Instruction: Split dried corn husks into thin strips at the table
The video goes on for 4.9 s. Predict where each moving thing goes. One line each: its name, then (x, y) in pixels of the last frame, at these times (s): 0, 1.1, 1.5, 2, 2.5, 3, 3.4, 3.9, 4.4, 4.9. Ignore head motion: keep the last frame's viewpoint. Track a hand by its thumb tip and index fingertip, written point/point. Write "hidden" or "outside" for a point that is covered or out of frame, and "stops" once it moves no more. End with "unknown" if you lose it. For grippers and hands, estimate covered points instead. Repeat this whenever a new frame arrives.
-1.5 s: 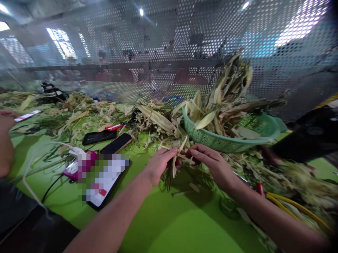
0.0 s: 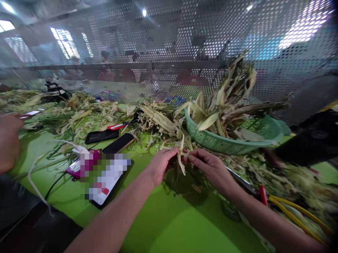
small bunch of dried corn husk strips: (181, 156) (186, 155) (188, 155) (186, 154) (185, 155) (181, 157) (184, 155) (188, 159) (188, 168) (192, 169)
left hand: (180, 148)/(185, 152) (186, 163)/(184, 164) (185, 163)/(188, 163) (183, 151)/(186, 153) (185, 152)/(188, 153) (182, 151)/(182, 153) (184, 151)/(183, 152) (193, 160)/(194, 163) (198, 168)/(200, 171) (200, 168)/(201, 171)
right hand: (189, 156)/(190, 161) (196, 152)/(197, 155) (199, 149)/(200, 150) (210, 144)/(199, 149) (189, 157)/(190, 163) (186, 160)/(191, 168) (190, 158)/(190, 154) (192, 152)/(194, 158) (188, 159)/(187, 159) (192, 154)/(192, 155)

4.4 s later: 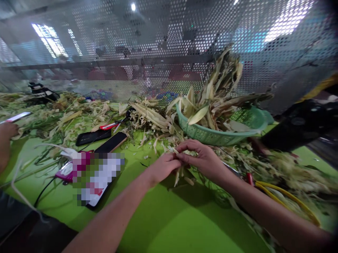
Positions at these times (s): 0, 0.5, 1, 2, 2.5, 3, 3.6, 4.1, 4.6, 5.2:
small bunch of dried corn husk strips: (179, 162) (183, 163) (173, 148) (176, 148) (174, 147) (178, 150) (176, 148) (175, 153) (174, 157) (176, 155)
left hand: (189, 160)/(191, 164) (190, 161)/(191, 163) (173, 144)/(174, 144) (178, 148)/(177, 149) (177, 148)/(173, 150) (184, 154)/(184, 154) (177, 148)/(176, 154) (180, 161)/(178, 164) (182, 167)/(184, 165) (184, 158)/(180, 154)
right hand: (179, 153)/(178, 153) (182, 147)/(183, 148) (180, 152)/(180, 151) (182, 148)/(183, 150) (182, 154)/(177, 152) (181, 150)/(182, 150) (184, 146)/(180, 148) (179, 157)/(178, 157) (177, 158)/(179, 156) (181, 151)/(184, 152)

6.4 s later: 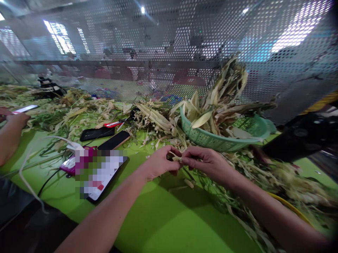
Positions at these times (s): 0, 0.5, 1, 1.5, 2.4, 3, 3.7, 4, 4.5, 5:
left hand: (183, 166)/(180, 157) (182, 169)/(181, 158) (180, 170)/(180, 159) (181, 168)/(180, 157) (185, 170)/(182, 159) (187, 173)/(183, 159) (188, 173)/(182, 157) (187, 173)/(184, 159) (183, 173)/(183, 161) (183, 168)/(179, 158)
right hand: (182, 159)/(185, 165) (184, 163)/(188, 167) (181, 163)/(184, 165) (185, 160)/(185, 164) (185, 163)/(191, 169) (188, 163)/(191, 171) (190, 161)/(189, 169) (189, 164)/(190, 172) (190, 167)/(185, 172) (184, 160)/(180, 163)

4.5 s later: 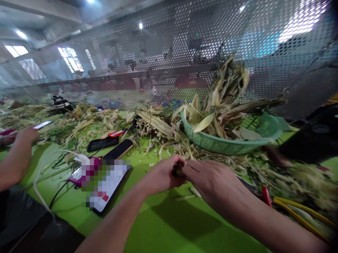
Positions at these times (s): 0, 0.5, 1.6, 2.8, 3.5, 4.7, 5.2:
small bunch of dried corn husk strips: (179, 169) (177, 165) (179, 162) (177, 159) (176, 152) (177, 157) (178, 158)
left hand: (187, 182)/(187, 168) (186, 176)/(182, 166) (190, 174)/(184, 156) (187, 161)/(185, 155) (173, 147)/(175, 143) (182, 158)/(181, 152) (182, 156)/(179, 157)
right hand: (194, 175)/(189, 180) (187, 168)/(183, 171) (183, 165)/(188, 167) (184, 160)/(180, 158) (182, 160)/(183, 163) (187, 155)/(189, 158) (187, 155)/(191, 161)

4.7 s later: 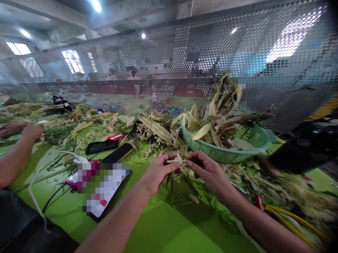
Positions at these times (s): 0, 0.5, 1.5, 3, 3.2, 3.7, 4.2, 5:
small bunch of dried corn husk strips: (177, 162) (177, 164) (185, 172) (181, 163) (179, 159) (180, 161) stops
left hand: (182, 163)/(180, 158) (182, 162)/(179, 163) (192, 177)/(193, 176) (180, 160)/(184, 162) (178, 157)/(181, 154) (182, 162)/(183, 158) (182, 161)/(181, 160) (180, 160)/(177, 163)
right hand: (186, 161)/(188, 164) (186, 161)/(190, 167) (188, 162)/(189, 166) (191, 154)/(191, 155) (185, 161)/(186, 167) (182, 166)/(187, 171) (179, 169)/(183, 177) (186, 165)/(188, 164)

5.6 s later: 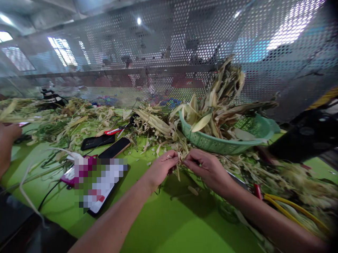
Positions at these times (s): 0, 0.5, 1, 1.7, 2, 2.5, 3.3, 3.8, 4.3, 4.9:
small bunch of dried corn husk strips: (179, 161) (181, 160) (183, 163) (181, 158) (182, 158) (181, 158) (179, 156) (181, 157) (181, 160) (185, 156)
left hand: (182, 157)/(181, 163) (183, 157)/(181, 164) (188, 166)/(187, 166) (184, 163)/(180, 154) (183, 167)/(182, 162) (185, 166)/(184, 162) (180, 157)/(177, 153) (183, 161)/(184, 154) (188, 163)/(187, 160) (184, 159)/(181, 161)
right hand: (185, 160)/(191, 167) (188, 158)/(195, 166) (185, 157)/(187, 159) (181, 161)/(182, 158) (184, 159)/(186, 161) (185, 158)/(188, 163) (189, 159)/(184, 156) (188, 157)/(188, 160) (187, 158)/(190, 157) (193, 152)/(195, 152)

